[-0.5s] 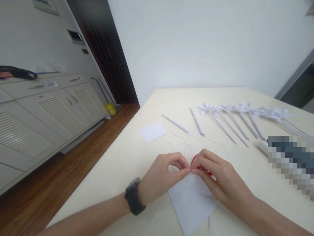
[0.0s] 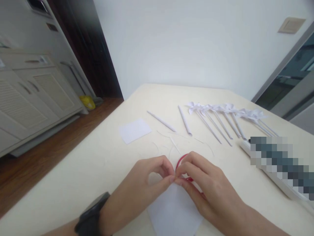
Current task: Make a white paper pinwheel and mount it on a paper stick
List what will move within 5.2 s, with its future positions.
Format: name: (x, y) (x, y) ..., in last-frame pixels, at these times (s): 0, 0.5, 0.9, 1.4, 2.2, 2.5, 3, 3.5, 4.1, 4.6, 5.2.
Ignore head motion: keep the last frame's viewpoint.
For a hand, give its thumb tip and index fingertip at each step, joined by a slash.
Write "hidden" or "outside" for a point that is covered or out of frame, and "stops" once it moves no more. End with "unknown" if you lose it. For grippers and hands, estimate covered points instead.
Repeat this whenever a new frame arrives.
white paper square with diagonal slits: (175, 208) (164, 193) (164, 201) (159, 200) (165, 203) (168, 197) (172, 191) (176, 196) (179, 191) (175, 201) (171, 201)
right hand: (182, 172)/(178, 175) (177, 168)/(176, 172) (177, 166)/(177, 172) (174, 165)/(173, 170) (174, 165)/(176, 172) (173, 167)/(177, 170) (177, 167)/(179, 170) (178, 170)/(180, 174) (181, 166)/(182, 171) stops

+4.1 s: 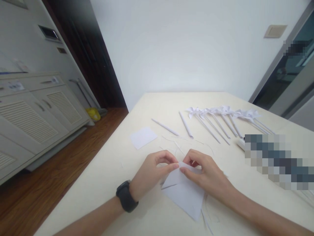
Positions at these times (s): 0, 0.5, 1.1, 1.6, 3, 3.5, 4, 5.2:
white paper square with diagonal slits: (184, 187) (182, 195) (179, 196) (180, 196) (181, 198) (183, 197) stops
left hand: (179, 165)/(178, 168) (180, 169)/(180, 174) (177, 169)/(178, 173) (179, 172)/(180, 176) (179, 173)/(179, 180) (179, 171)/(180, 177) (179, 170)/(180, 175) (184, 176)/(184, 177)
right hand: (185, 168)/(186, 172) (183, 169)/(185, 173) (184, 168)/(184, 173) (185, 168)/(186, 174) (186, 168)/(186, 173) (187, 170)/(187, 174) (187, 168)/(186, 172) (187, 176)/(185, 176)

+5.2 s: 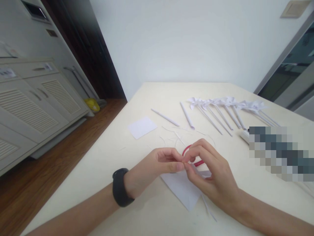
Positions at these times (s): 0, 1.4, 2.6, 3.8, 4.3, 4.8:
white paper square with diagonal slits: (185, 185) (179, 185) (187, 190) (186, 194) (188, 196) (173, 200)
left hand: (185, 164)/(185, 166) (185, 165)/(184, 165) (181, 163)/(178, 167) (185, 167)/(180, 171) (186, 166)/(185, 169) (184, 165)/(185, 159)
right hand: (188, 165)/(187, 165) (189, 167)/(187, 168) (193, 158)/(190, 156) (226, 128)/(238, 137) (186, 159)/(182, 158) (183, 169)/(183, 166)

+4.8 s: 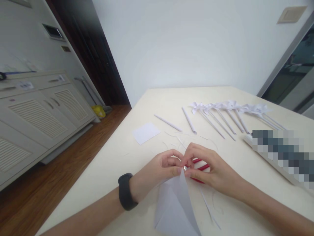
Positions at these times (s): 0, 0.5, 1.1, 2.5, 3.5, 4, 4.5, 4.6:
white paper square with diagonal slits: (175, 205) (194, 204) (183, 201) (181, 207) (168, 203) (164, 198) (165, 201) (165, 202)
left hand: (186, 169)/(187, 164) (186, 168)/(184, 166) (186, 166)/(182, 168) (185, 167)/(184, 170) stops
right hand: (185, 173)/(184, 171) (188, 168)/(190, 171) (188, 165)/(189, 169) (186, 169)/(189, 170) (188, 168)/(189, 172) (192, 170)/(190, 172) (187, 166)/(189, 169) (188, 166)/(189, 170)

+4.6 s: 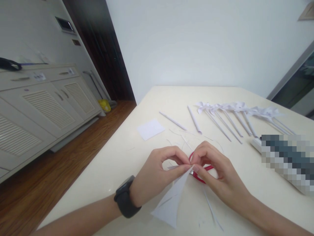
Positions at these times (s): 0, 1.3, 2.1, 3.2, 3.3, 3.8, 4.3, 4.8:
white paper square with diagonal slits: (171, 198) (165, 178) (167, 180) (169, 182) (169, 182) (169, 179) (171, 182) (173, 176)
red-handled scissors: (199, 170) (206, 142) (193, 158) (195, 161) stops
left hand: (193, 165)/(191, 169) (184, 152)/(184, 156) (184, 150)/(181, 152) (187, 156)/(184, 153) (187, 155)/(184, 154) (185, 153)/(184, 154) (185, 153)/(183, 156) (184, 151)/(183, 155)
right hand: (195, 165)/(196, 169) (203, 154)/(206, 145) (189, 173)/(197, 155) (191, 172)/(199, 157) (191, 172)/(200, 157) (192, 172)/(199, 156) (194, 170)/(201, 156) (194, 169)/(201, 158)

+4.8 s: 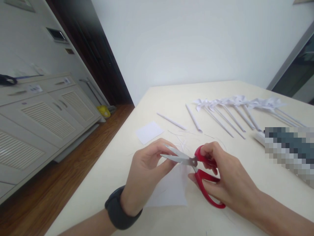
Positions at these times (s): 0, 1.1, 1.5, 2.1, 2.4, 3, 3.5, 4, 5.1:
white paper square with diagonal slits: (170, 187) (171, 185) (171, 183) (165, 187) (183, 180) (182, 178) (187, 169) (189, 174) (195, 195)
red-handled scissors: (195, 165) (195, 165) (206, 150) (204, 147) (201, 153) (211, 160) stops
left hand: (181, 156)/(181, 161) (179, 159)/(179, 163) (179, 157)/(179, 162) (177, 149)/(176, 153) (179, 151)/(176, 152) (178, 151)/(177, 151) (174, 151)/(174, 149) (184, 162)/(184, 160) (190, 167)/(192, 171)
right hand: (196, 173)/(201, 161) (198, 177)/(201, 162) (196, 161)/(210, 154) (207, 152)/(208, 148) (208, 157)/(202, 152) (198, 161)/(201, 167) (201, 153)/(201, 157) (201, 151)/(202, 157) (200, 165)/(194, 166)

